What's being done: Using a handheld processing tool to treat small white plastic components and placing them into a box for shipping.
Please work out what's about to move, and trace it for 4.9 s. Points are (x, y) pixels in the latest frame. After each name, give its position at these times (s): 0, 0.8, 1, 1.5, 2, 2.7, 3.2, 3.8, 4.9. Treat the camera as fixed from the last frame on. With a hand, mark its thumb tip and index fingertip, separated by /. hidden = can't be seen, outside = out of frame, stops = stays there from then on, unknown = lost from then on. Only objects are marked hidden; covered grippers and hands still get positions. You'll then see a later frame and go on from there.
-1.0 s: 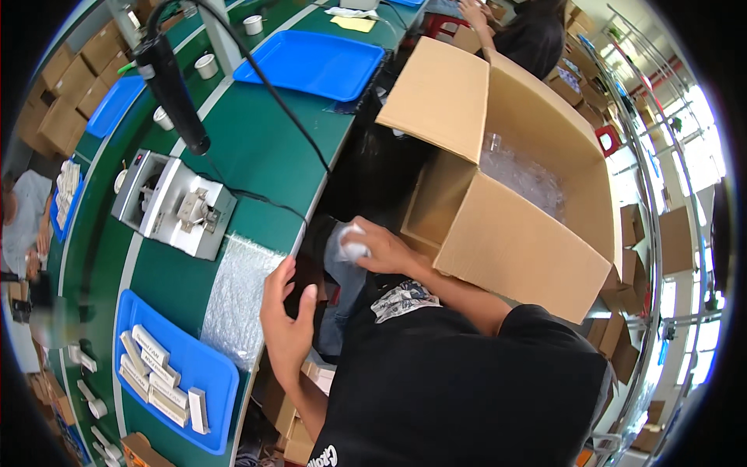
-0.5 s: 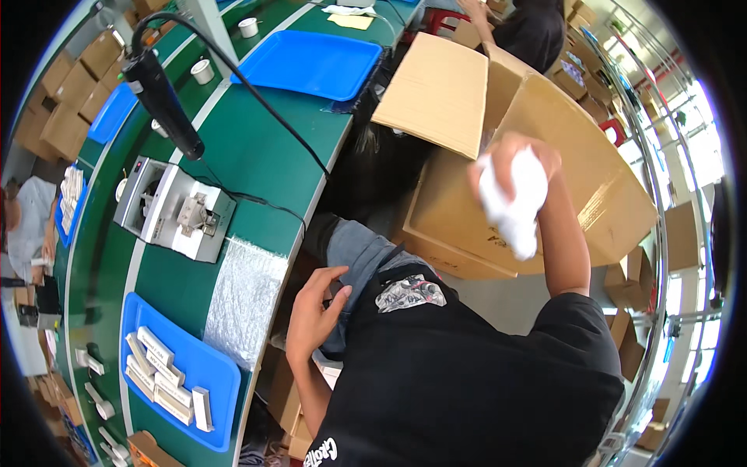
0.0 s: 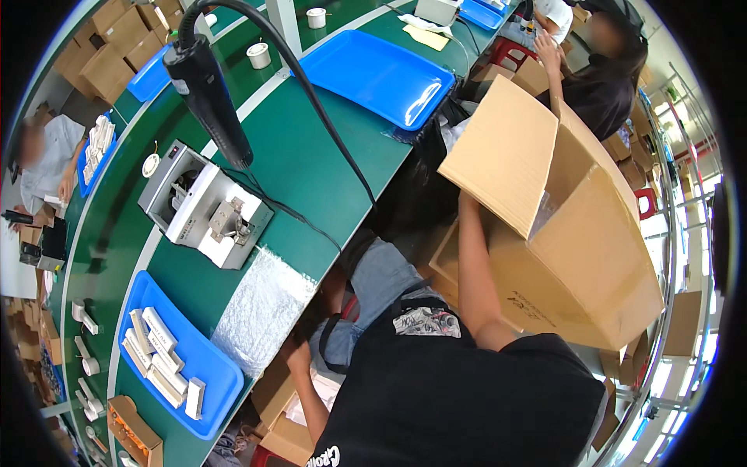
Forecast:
black plastic trash bag: (420, 175) (420, 175) (420, 175) (442, 160) (417, 163) (429, 175) stops
small white rectangular box: (159, 328) (159, 328) (159, 328) (159, 328) (159, 328) (159, 328) (159, 328) (162, 331) (273, 256)
left hand: (301, 331)/(298, 325) (322, 316)/(318, 313) (390, 252)/(395, 249) (447, 172)/(449, 184) (421, 181)/(420, 187) (353, 359)/(358, 341) (177, 343)/(157, 342) (170, 351)/(157, 344) (155, 181)/(148, 164)
right hand: (456, 170)/(465, 161) (437, 145)/(439, 140) (433, 145)/(435, 139) (450, 86)/(453, 84) (446, 146)/(449, 144) (354, 243)/(360, 241) (281, 264)/(280, 263) (277, 273)/(274, 268) (281, 258)/(278, 255)

